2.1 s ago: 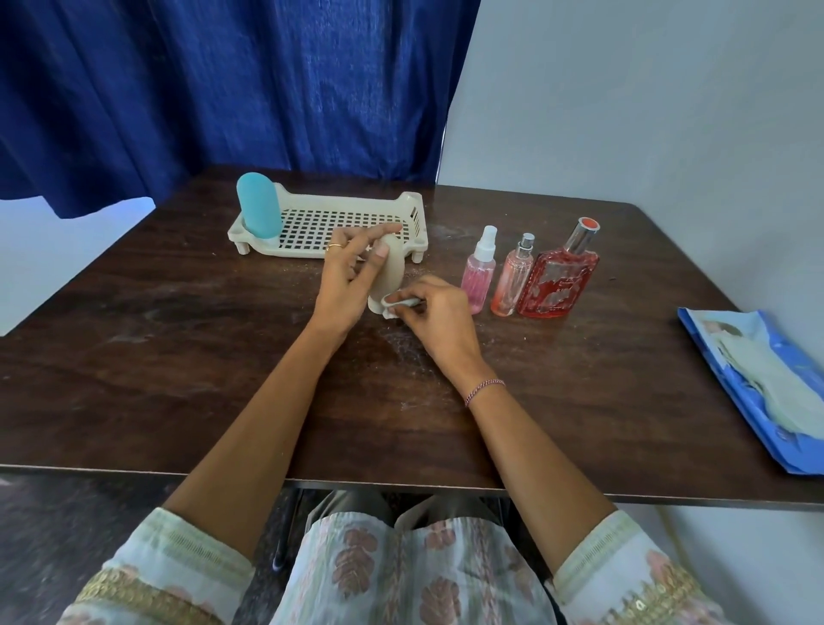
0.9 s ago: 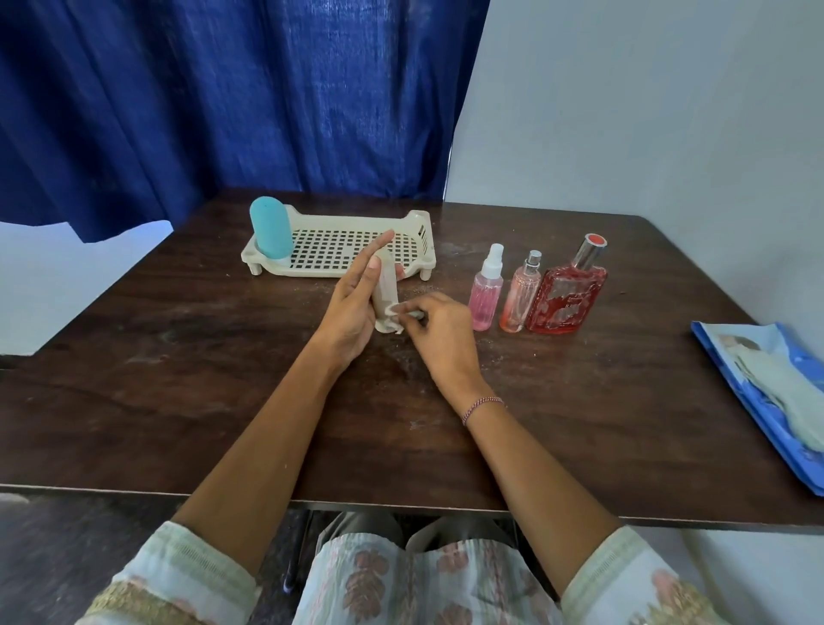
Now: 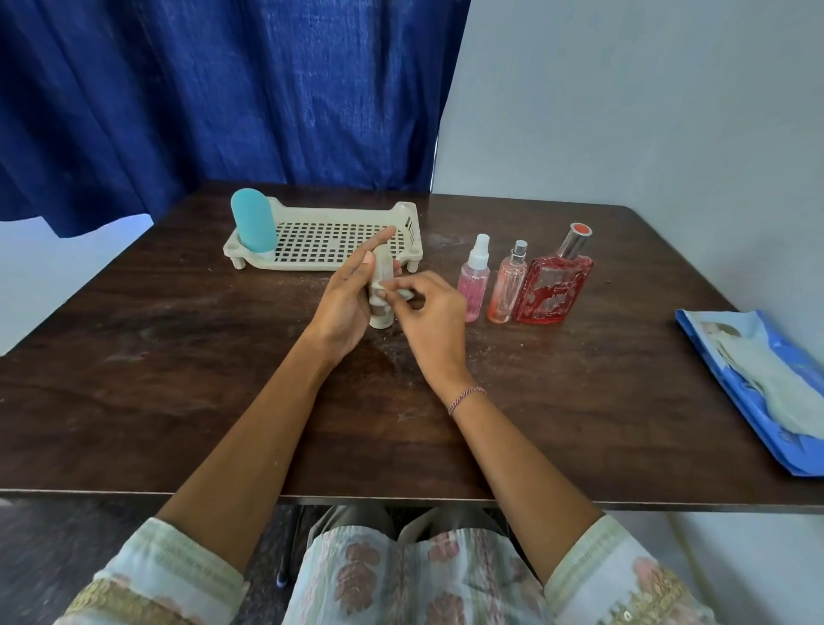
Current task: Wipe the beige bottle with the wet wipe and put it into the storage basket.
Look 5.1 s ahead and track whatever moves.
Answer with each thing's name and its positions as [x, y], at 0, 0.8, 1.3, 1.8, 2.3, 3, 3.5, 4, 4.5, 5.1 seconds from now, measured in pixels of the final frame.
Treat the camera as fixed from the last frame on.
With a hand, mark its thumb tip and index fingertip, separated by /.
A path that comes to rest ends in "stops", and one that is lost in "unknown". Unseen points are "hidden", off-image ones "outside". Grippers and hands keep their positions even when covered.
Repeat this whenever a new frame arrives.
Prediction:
white wet wipe: [386, 295] [404, 276] [402, 258] [394, 257] [403, 253] [403, 278] [399, 286] [398, 285] [397, 279] [379, 278]
left hand: [375, 256]/[396, 234] [383, 259]/[405, 242] [379, 258]/[400, 237] [379, 259]/[404, 246] [379, 258]/[403, 245] [382, 255]/[405, 253] [372, 252]/[396, 250] [368, 250]/[392, 251] [372, 252]/[392, 249] [366, 248]/[383, 243]
right hand: [383, 288]/[388, 281] [399, 269]/[405, 264] [396, 254]/[398, 247] [391, 257]/[385, 247] [410, 269]/[389, 243] [405, 271]/[408, 259] [400, 285]/[402, 272] [398, 285]/[399, 272] [393, 279]/[397, 264] [382, 288]/[378, 268]

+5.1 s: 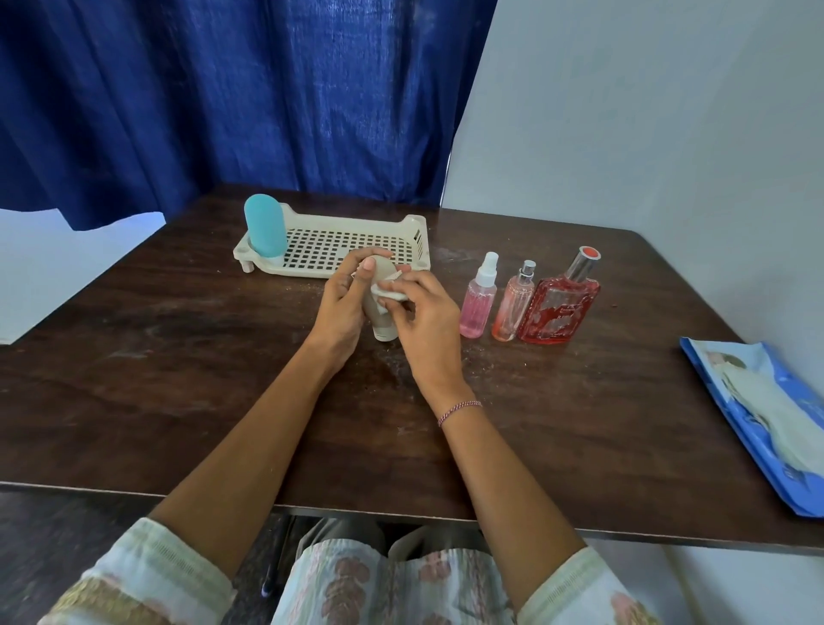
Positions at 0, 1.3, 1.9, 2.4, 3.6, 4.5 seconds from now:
beige squeeze bottle: [379, 299] [376, 307] [332, 284] [358, 267] [348, 267] [400, 298]
white wet wipe: [386, 290] [391, 293] [374, 313] [388, 300] [391, 292] [424, 274]
left hand: [375, 259]/[392, 255] [361, 256]/[391, 264] [290, 242]/[317, 241] [345, 246]/[358, 248] [320, 250]/[366, 244] [391, 262]/[430, 284]
right hand: [389, 300]/[386, 280] [390, 289]/[390, 275] [365, 309]/[364, 301] [383, 299]/[383, 284] [385, 289]/[385, 277] [431, 270]/[431, 259]

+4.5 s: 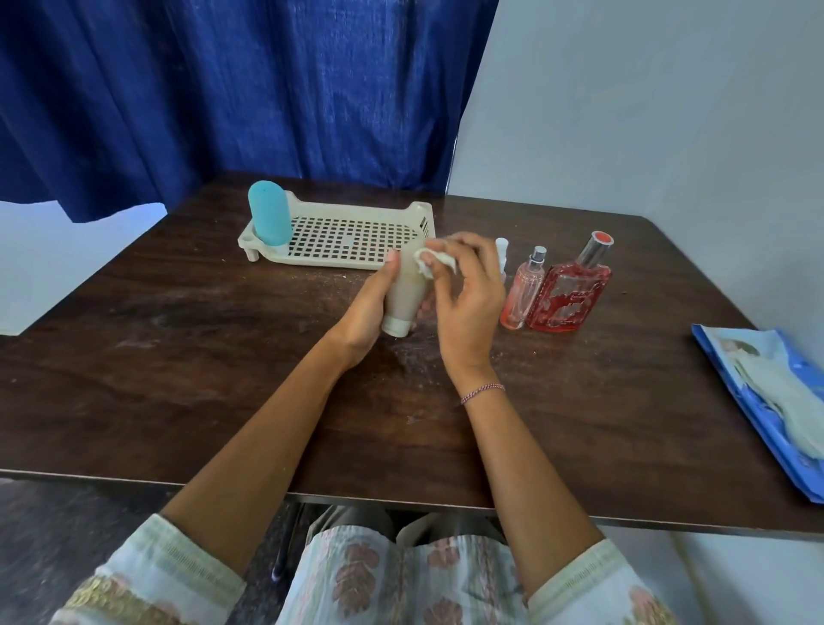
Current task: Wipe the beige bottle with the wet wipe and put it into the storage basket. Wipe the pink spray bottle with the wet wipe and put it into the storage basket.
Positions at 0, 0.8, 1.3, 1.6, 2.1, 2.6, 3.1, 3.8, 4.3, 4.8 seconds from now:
beige squeeze bottle: [408, 286] [387, 274] [391, 281] [389, 282] [389, 282] [389, 282] [364, 253] [304, 213] [300, 217] [297, 219]
white wet wipe: [433, 262] [395, 311] [397, 314] [393, 324] [397, 339] [382, 345] stops
left hand: [399, 249]/[438, 271] [384, 248]/[400, 248] [382, 259]/[376, 250] [365, 272]/[366, 255] [384, 328]/[386, 326] [359, 286]/[358, 279] [357, 277]/[339, 257] [313, 240]/[290, 221] [306, 242]/[284, 231] [300, 243]/[282, 233]
right hand: [440, 257]/[440, 246] [388, 308]/[390, 297] [390, 312]/[392, 301] [390, 322]/[389, 307] [386, 340]/[389, 318] [416, 284]/[420, 261] [368, 272]/[379, 248] [305, 232]/[320, 220] [302, 237]/[320, 223] [313, 243]/[329, 217]

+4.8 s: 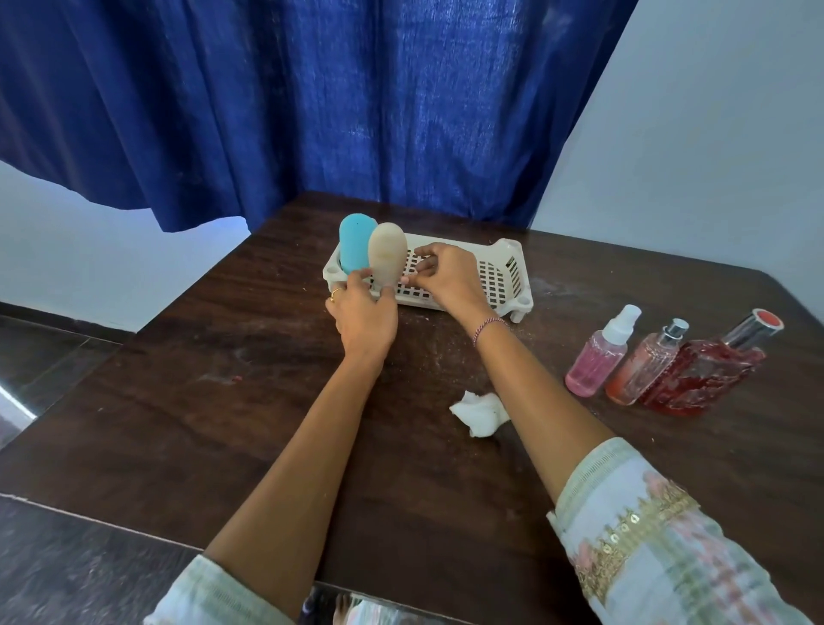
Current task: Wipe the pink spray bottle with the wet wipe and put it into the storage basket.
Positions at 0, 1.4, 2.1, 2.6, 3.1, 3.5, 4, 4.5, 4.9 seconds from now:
white wet wipe: [479, 414] [479, 414] [479, 414] [479, 414] [470, 424] [496, 379] [486, 344] [475, 379] [475, 381]
pink spray bottle: [601, 354] [603, 356] [507, 336] [479, 340] stops
left hand: [387, 281]/[367, 267] [638, 307]/[629, 281] [516, 294]/[518, 278] [497, 298]/[501, 269] [503, 296]/[498, 285] [501, 294]/[495, 283] [501, 295]/[493, 282] [498, 301]/[497, 286] [496, 302]/[496, 285]
right hand: [399, 281]/[416, 252] [666, 304]/[647, 286] [545, 292]/[537, 275] [516, 306]/[511, 280] [458, 407]/[462, 388] [504, 370]/[500, 358] [493, 371]/[491, 339] [482, 380]/[483, 368] [482, 379]/[482, 368]

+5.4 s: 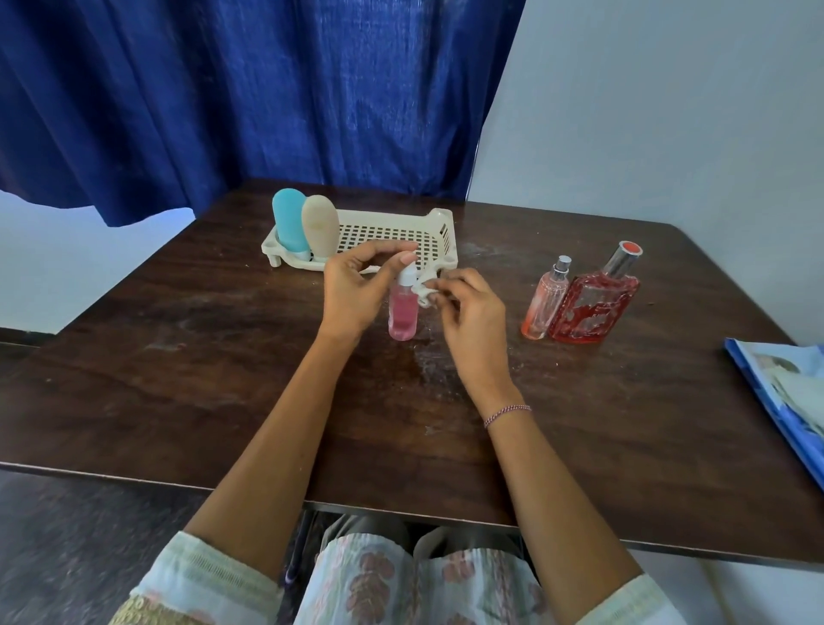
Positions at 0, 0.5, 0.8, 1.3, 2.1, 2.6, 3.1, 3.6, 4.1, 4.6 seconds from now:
white wet wipe: [426, 286] [422, 286] [423, 287] [406, 302] [403, 313] [406, 304] [394, 329] [400, 298] [387, 335] [394, 292]
pink spray bottle: [404, 302] [403, 301] [403, 301] [402, 300] [402, 300] [403, 298] [385, 285] [392, 298] [378, 291] [382, 300]
left hand: [410, 251]/[409, 234] [408, 251]/[414, 237] [409, 251]/[413, 237] [409, 255]/[413, 240] [406, 255]/[408, 240] [414, 263]/[410, 239] [382, 249]/[375, 228] [396, 257]/[395, 231] [365, 250]/[376, 231] [387, 249]/[385, 232]
right hand: [435, 294]/[431, 279] [435, 292]/[428, 281] [428, 286]/[412, 268] [402, 303]/[420, 282] [405, 313]/[414, 306] [407, 309]/[416, 300] [390, 330]/[395, 320] [399, 304]/[404, 281] [390, 345]/[390, 328] [402, 307]/[392, 274]

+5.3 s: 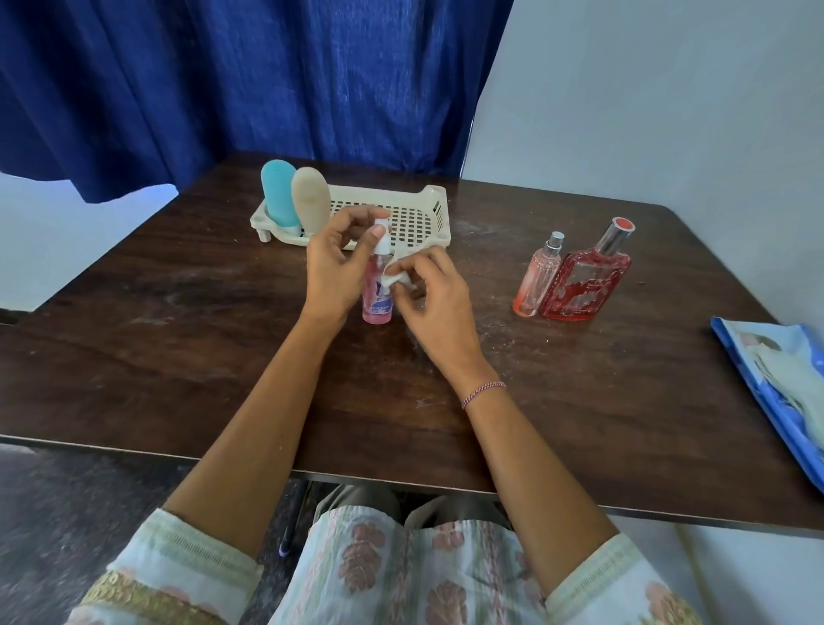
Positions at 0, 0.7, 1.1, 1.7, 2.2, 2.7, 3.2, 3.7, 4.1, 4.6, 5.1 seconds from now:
white wet wipe: [394, 280] [390, 308] [387, 302] [408, 269] [389, 305] [397, 269] [389, 284] [396, 257] [401, 254] [397, 266] [394, 266]
left hand: [380, 225]/[385, 214] [369, 221]/[367, 209] [370, 220]/[367, 209] [389, 232]/[392, 217] [380, 229]/[386, 214] [397, 239]/[391, 201] [389, 234]/[389, 208] [387, 243]/[398, 215] [390, 237]/[398, 216] [389, 233]/[393, 225] [383, 228]/[392, 220]
right hand: [395, 283]/[395, 270] [385, 312]/[391, 298] [374, 317]/[386, 297] [404, 265]/[410, 252] [378, 312]/[388, 298] [405, 277]/[401, 254] [392, 291]/[395, 281] [401, 276]/[401, 252] [409, 275]/[402, 256] [409, 275]/[399, 262] [383, 278]/[392, 247]

